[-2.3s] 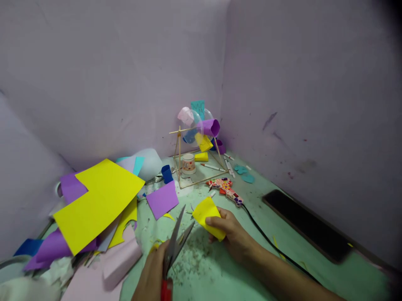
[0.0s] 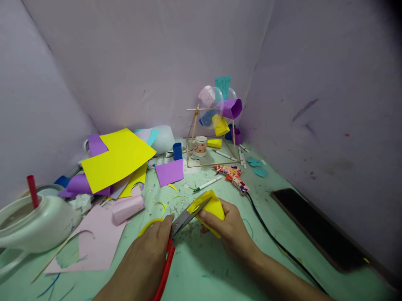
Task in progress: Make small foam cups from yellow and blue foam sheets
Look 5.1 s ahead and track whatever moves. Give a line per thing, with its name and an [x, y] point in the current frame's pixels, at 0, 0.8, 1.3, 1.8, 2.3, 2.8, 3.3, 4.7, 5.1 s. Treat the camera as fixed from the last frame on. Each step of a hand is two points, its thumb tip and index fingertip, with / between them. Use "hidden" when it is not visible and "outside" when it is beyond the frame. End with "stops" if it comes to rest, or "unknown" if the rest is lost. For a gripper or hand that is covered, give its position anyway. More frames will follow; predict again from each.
scissors with red and yellow handles: [173, 229] [175, 227] [175, 228] [173, 230] [143, 199] [157, 204] stops
yellow foam cup: [211, 210] [207, 215] [207, 216] [205, 215] [199, 215] [199, 213] [195, 235] [188, 253] [185, 241]
left hand: [161, 245]/[175, 218] [162, 243]/[175, 219] [165, 241]/[178, 223] [169, 241]/[185, 232] [149, 208]/[145, 197] [153, 212]/[153, 205] [179, 236]/[188, 233] [180, 246]/[192, 244] [171, 265]/[182, 256]
right hand: [198, 212]/[197, 211] [192, 220]/[190, 215] [192, 220]/[190, 216] [191, 218]/[190, 215] [194, 214]/[188, 207] [189, 228]/[188, 212] [185, 256]/[173, 226] [193, 251]/[173, 247] [203, 228]/[192, 195]

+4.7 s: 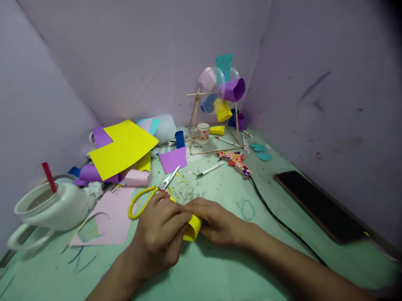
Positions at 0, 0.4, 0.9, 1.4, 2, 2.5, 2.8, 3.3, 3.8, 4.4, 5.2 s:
yellow foam cup: [192, 227] [189, 217] [199, 191] [188, 201] [183, 203] [176, 206] [121, 209] [130, 213] [210, 235] [200, 228] [199, 232]
pink foam cup: [138, 178] [138, 178] [138, 178] [138, 178] [138, 178] [138, 178] [138, 178] [149, 168] [224, 229] [221, 226] [218, 228]
left hand: [183, 221]/[194, 219] [176, 236]/[186, 229] [172, 208]/[174, 200] [181, 209]/[177, 226] [182, 210]/[179, 225] [169, 211]/[157, 230] [117, 210]/[117, 217] [133, 217]/[132, 218] [201, 244]/[207, 220] [204, 243]/[194, 205] [208, 241]/[205, 230]
right hand: [197, 227]/[178, 224] [205, 207]/[194, 178] [201, 197]/[201, 179] [194, 211]/[187, 187] [192, 203]/[187, 189] [192, 205]/[187, 190] [163, 175]/[161, 174] [148, 180]/[149, 167] [221, 248]/[218, 213] [220, 248]/[213, 225] [224, 249]/[213, 231]

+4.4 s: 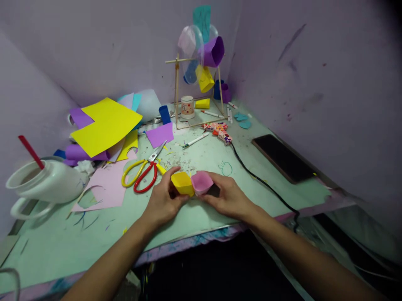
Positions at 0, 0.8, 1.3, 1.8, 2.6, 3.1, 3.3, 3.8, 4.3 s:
yellow foam cup: [183, 183] [181, 186] hidden hidden [181, 169] stops
pink foam cup: [202, 182] [199, 184] [201, 187] [187, 151] [195, 153] [194, 137] [180, 124] [187, 124] [212, 155]
left hand: [189, 196]/[180, 170] [191, 193]/[189, 187] unknown
right hand: [201, 197]/[195, 181] [203, 197]/[194, 185] [197, 194]/[191, 185] [184, 158]/[179, 147] [189, 158]/[189, 150] [189, 144]/[188, 133] [180, 132]/[178, 123] [181, 129]/[184, 119] [207, 161]/[207, 149]

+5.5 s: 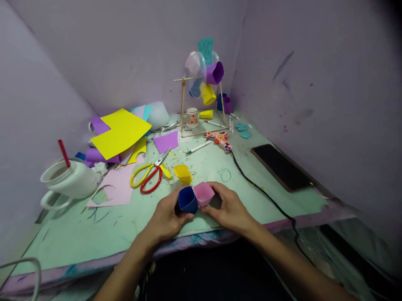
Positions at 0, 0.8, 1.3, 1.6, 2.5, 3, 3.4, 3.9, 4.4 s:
yellow foam cup: [183, 174] [183, 174] [183, 174] [183, 174] [183, 174] [183, 174] [183, 174] [182, 174] [162, 148]
pink foam cup: [203, 194] [200, 193] [202, 194] [201, 194] [196, 193] [180, 137] [174, 138] stops
blue foam cup: [187, 200] [185, 199] [186, 197] [185, 198] [179, 200] [158, 169] [170, 180] [214, 150] [197, 158]
left hand: [193, 213]/[192, 193] [192, 209]/[188, 201] [190, 211]/[189, 200] [191, 209]/[189, 197] [192, 207]/[183, 198] [167, 178]/[162, 173] [178, 187]/[177, 179] [175, 179]/[180, 165] [158, 146]/[159, 141]
right hand: [201, 207]/[201, 189] [204, 207]/[200, 189] [203, 207]/[200, 191] [203, 206]/[200, 192] [208, 204]/[203, 186] [181, 141]/[182, 137] [177, 159]/[172, 145] [215, 146]/[209, 143] [195, 154]/[192, 154]

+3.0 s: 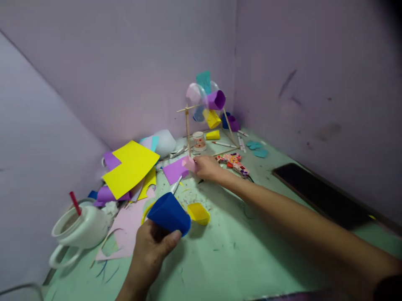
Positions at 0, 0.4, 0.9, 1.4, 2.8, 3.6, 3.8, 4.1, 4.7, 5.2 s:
scissors with red and yellow handles: [172, 191] [172, 191] [172, 191] [172, 191] hidden [187, 215] [190, 220] [189, 218] [191, 219] [189, 222]
yellow foam cup: [199, 214] [199, 214] [197, 212] [172, 180] [163, 175] stops
blue foam cup: [170, 214] [184, 231] [232, 189] [212, 194] [223, 191] [222, 200] [221, 201] [217, 204] stops
left hand: [181, 229]/[175, 216] [196, 247]/[192, 227] [190, 222]/[194, 203] [168, 180]/[169, 174] unknown
right hand: [191, 170]/[192, 165] [191, 209]/[183, 187] [234, 187]/[224, 179] [210, 193]/[205, 190] [218, 189]/[218, 184] [212, 196]/[215, 198] [210, 197]/[215, 201] [205, 206]/[210, 206] stops

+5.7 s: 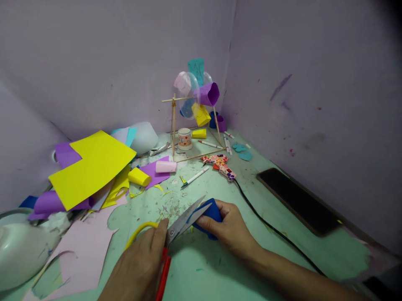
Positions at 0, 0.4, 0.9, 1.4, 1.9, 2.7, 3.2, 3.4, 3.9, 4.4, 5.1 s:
scissors with red and yellow handles: [170, 235] [171, 234] [172, 232] [173, 234] [170, 232] [173, 233] [173, 233] [173, 234] [148, 221] [156, 214] [158, 215]
blue foam cup: [209, 217] [209, 218] [208, 220] [208, 222] [202, 227] [202, 230] [202, 229] [202, 229] [196, 223] [192, 218] [183, 231]
left hand: [149, 253]/[167, 223] [152, 249]/[169, 220] [151, 249]/[169, 222] [151, 251]/[170, 223] [150, 246]/[168, 219] [150, 248]/[170, 225] [150, 249]/[169, 225] [151, 249]/[169, 225] [159, 229]/[159, 218] [175, 218]/[168, 211] [170, 233]/[170, 211]
right hand: [193, 220]/[194, 219] [194, 222]/[194, 220] [192, 226]/[193, 222] [193, 223]/[193, 222] [198, 217]/[192, 225] [195, 218]/[188, 227] [195, 216]/[186, 221] [194, 216]/[187, 223] [197, 208]/[192, 218] [202, 201]/[186, 195] [193, 222]/[176, 200]

